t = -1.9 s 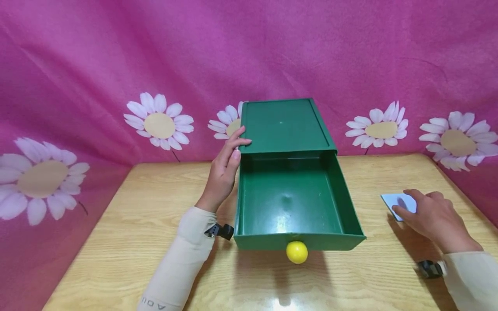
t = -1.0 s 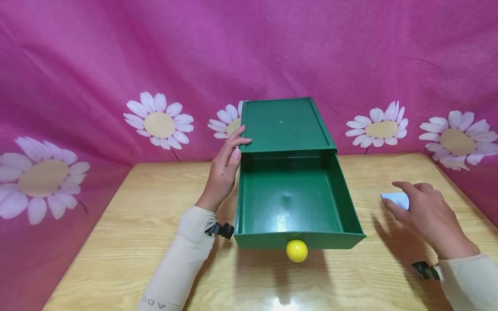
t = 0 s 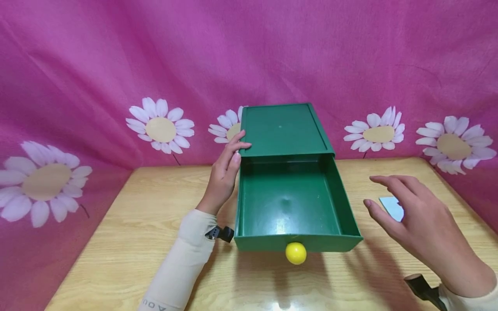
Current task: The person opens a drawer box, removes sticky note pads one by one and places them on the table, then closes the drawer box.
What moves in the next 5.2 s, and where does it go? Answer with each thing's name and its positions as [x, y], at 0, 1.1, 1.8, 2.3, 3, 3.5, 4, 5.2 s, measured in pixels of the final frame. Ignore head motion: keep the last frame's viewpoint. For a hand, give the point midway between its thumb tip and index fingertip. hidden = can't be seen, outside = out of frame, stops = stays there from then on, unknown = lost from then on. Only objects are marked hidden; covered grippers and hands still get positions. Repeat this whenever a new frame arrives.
green plastic drawer with yellow knob: [293, 206] [293, 206] [293, 206] [293, 206] [293, 206] [292, 205] [292, 201] [292, 189]
right hand: [367, 190] [338, 221] [308, 256] [299, 263] [289, 263] [289, 258] [289, 248] [289, 218]

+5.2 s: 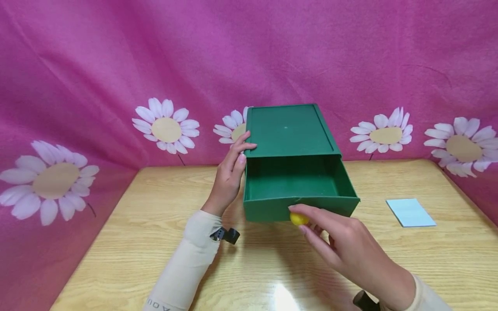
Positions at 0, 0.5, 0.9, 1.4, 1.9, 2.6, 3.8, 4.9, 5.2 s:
green plastic drawer with yellow knob: [297, 190] [296, 185] [296, 180] [294, 176] [293, 174] [292, 172] stops
right hand: [295, 219] [294, 210] [293, 198] [291, 188] [290, 182] [290, 179] [291, 175] stops

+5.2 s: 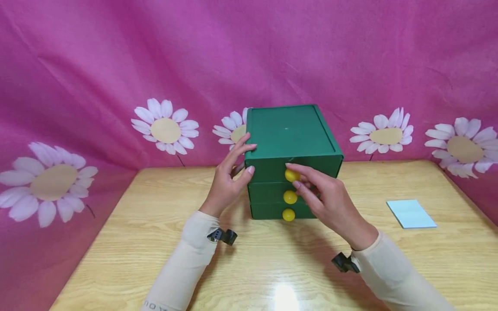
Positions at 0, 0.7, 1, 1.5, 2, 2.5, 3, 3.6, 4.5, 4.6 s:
right hand: [293, 177] [296, 179] [301, 184] [300, 189] [297, 192] [292, 198] [290, 199] stops

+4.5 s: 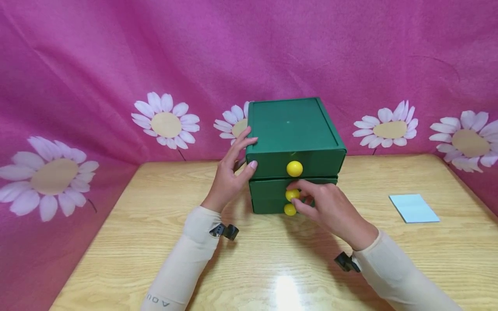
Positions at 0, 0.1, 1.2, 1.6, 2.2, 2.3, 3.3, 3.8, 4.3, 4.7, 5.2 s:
green plastic drawer with yellow knob: [293, 192] [293, 192] [293, 194] [293, 195] [294, 197] [294, 196] [296, 201] [296, 204] [296, 206] [297, 208] [297, 211]
right hand: [291, 197] [292, 197] [292, 203] [293, 206] [293, 211] [293, 211] [294, 220] [294, 224] [295, 229] [295, 233] [294, 238]

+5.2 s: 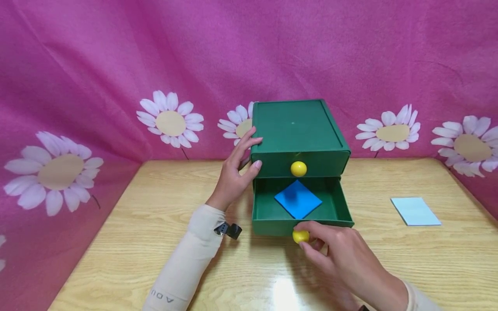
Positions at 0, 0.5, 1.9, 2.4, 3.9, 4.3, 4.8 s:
right hand: [297, 238] [296, 242] [299, 253] [300, 255] [301, 258] [301, 260] [306, 254]

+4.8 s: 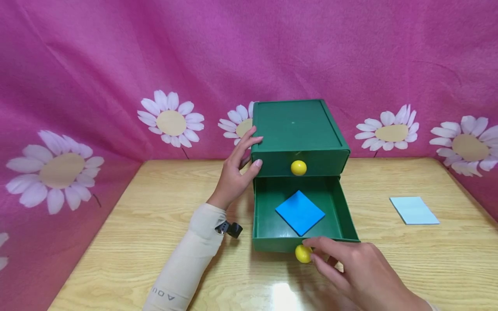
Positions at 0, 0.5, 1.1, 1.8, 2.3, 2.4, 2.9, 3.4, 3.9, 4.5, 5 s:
right hand: [306, 252] [310, 239] [310, 221] [305, 215] [303, 214] [302, 213] [297, 213] [294, 213] [292, 215] [295, 214] [297, 211]

